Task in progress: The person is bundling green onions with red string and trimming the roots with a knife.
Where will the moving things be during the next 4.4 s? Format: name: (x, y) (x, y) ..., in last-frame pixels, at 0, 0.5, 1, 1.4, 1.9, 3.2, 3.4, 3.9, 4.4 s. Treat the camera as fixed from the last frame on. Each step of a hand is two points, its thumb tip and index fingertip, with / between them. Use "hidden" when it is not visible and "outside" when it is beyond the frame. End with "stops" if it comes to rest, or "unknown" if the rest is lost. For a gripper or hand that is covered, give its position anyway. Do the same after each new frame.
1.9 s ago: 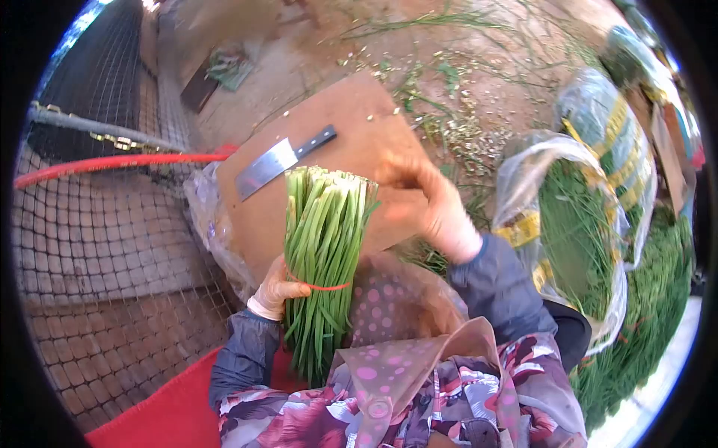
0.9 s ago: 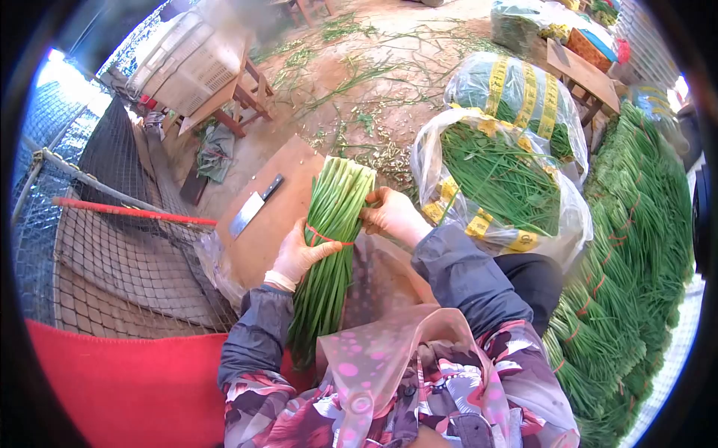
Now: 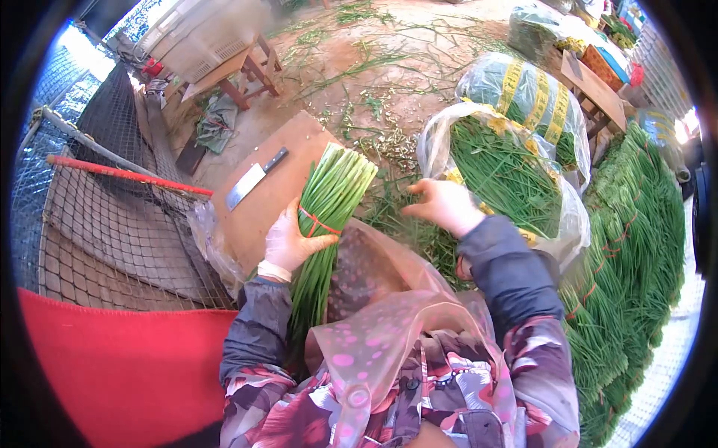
tied bundle of green onions: (322, 222) (320, 218) (338, 225) (391, 236) (470, 270) (582, 422) stops
left hand: (334, 238)/(298, 195) (335, 238)/(304, 194) (354, 258)/(329, 201) (335, 272)/(319, 210) (411, 250)/(459, 208) (395, 174)/(395, 153) (349, 195)/(344, 178) (310, 326)/(303, 322) (294, 306)/(294, 307)
right hand: (394, 211)/(406, 187) (380, 175)/(384, 173) (375, 199)/(378, 191) (426, 185)/(432, 182) (494, 244)/(437, 261) (580, 398)/(584, 399) (570, 340)/(573, 333) (490, 183)/(494, 159) (478, 186)/(477, 174)

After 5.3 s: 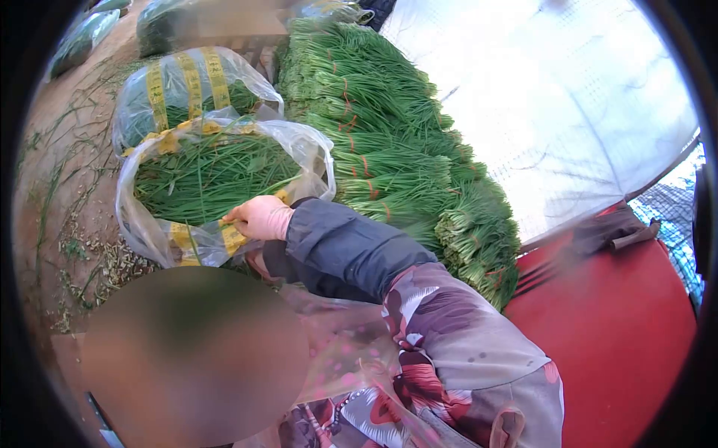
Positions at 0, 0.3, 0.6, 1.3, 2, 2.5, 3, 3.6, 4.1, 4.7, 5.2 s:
piece of red string: hidden hidden hidden hidden hidden hidden outside (162, 439) outside (140, 369) (152, 289)
left hand: (174, 390)/(171, 389) (176, 391)/(173, 391) (177, 394)/(174, 394) (205, 415)/(202, 415) outside (255, 435)/(259, 437) outside (103, 416)/(98, 414) (104, 429)/(99, 432) (172, 248)/(165, 240) (108, 354)/(108, 346)
right hand: (238, 226)/(229, 221) (247, 283)/(234, 277) (257, 303)/(243, 297) (274, 299)/(261, 295) (262, 299)/(253, 295) (256, 305)/(247, 302) (218, 306)/(209, 305) (280, 169)/(277, 166) (281, 193)/(279, 175) (284, 202)/(279, 188) (286, 218)/(280, 200)

